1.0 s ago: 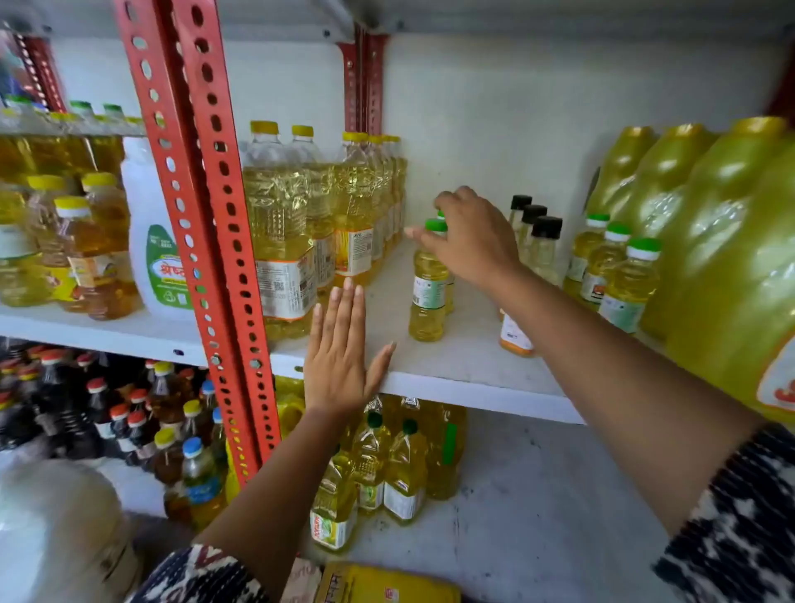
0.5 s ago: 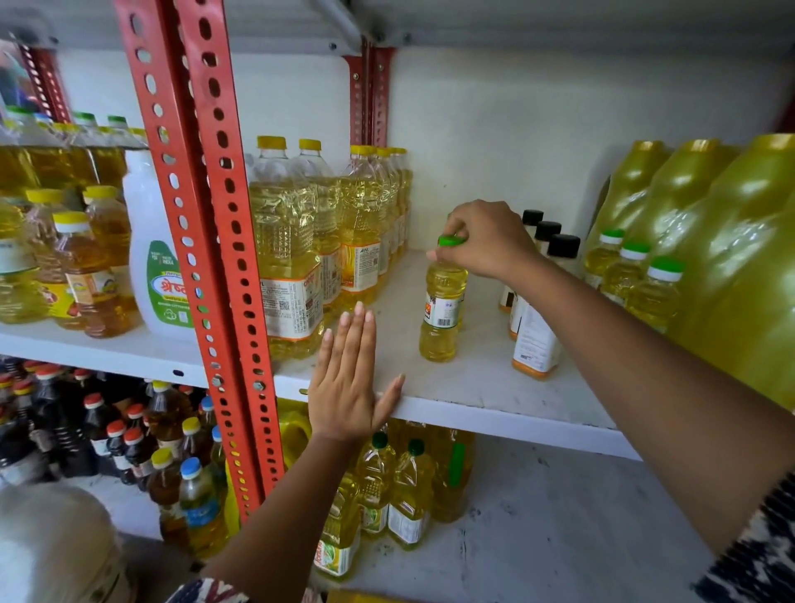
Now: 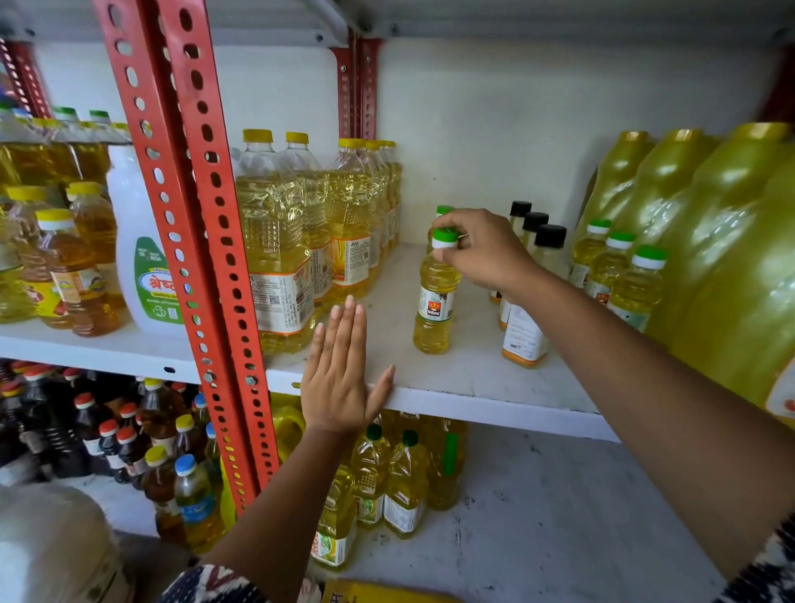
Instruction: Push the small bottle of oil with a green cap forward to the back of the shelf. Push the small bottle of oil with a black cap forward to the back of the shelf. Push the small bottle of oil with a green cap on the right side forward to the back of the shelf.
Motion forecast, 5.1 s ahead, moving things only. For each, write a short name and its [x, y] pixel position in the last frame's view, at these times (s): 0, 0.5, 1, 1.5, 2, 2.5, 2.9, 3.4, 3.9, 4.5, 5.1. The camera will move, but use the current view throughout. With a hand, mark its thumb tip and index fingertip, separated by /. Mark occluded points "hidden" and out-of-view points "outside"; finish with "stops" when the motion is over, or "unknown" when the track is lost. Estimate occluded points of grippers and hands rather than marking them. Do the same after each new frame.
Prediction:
small green-capped oil bottle: [436, 295] [437, 320] stops
small black-capped oil bottle: [532, 303] [532, 303] [532, 303] [539, 301] [537, 300] [538, 301] [547, 298] [550, 327] stops
small green-capped oil bottle: [632, 300] [632, 300] [632, 300] [632, 300] [632, 300] [632, 300] [632, 300] [632, 300] [632, 300] [645, 314] [647, 316]
right hand: [434, 255]/[431, 228] [436, 272]/[428, 236] [508, 226]/[527, 203] [527, 252]/[548, 221] [541, 242]/[546, 218] [537, 246]/[554, 219] [547, 245]/[564, 219] [552, 270]/[568, 246] [633, 228]/[663, 210] [634, 265]/[642, 245] [632, 271]/[650, 247]

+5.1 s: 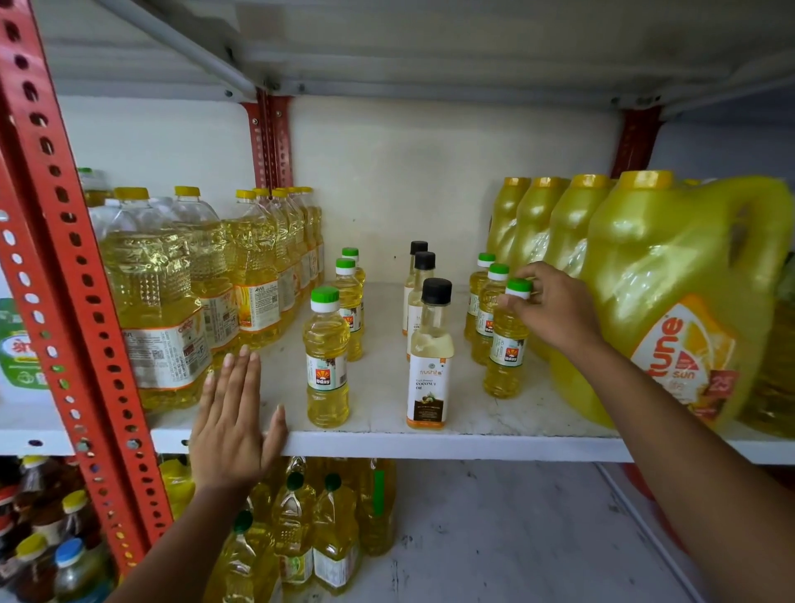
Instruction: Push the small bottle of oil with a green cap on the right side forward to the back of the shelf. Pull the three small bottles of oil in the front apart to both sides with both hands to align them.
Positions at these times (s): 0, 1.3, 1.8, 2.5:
small green-capped oil bottle: [508, 341] [532, 364] stops
left hand: [280, 398]/[252, 353] [343, 403]/[312, 378] [339, 402]/[311, 383] [453, 412]/[395, 376]
right hand: [497, 301]/[511, 279] [507, 419]/[555, 378] [507, 424]/[553, 389] [502, 422]/[565, 380]

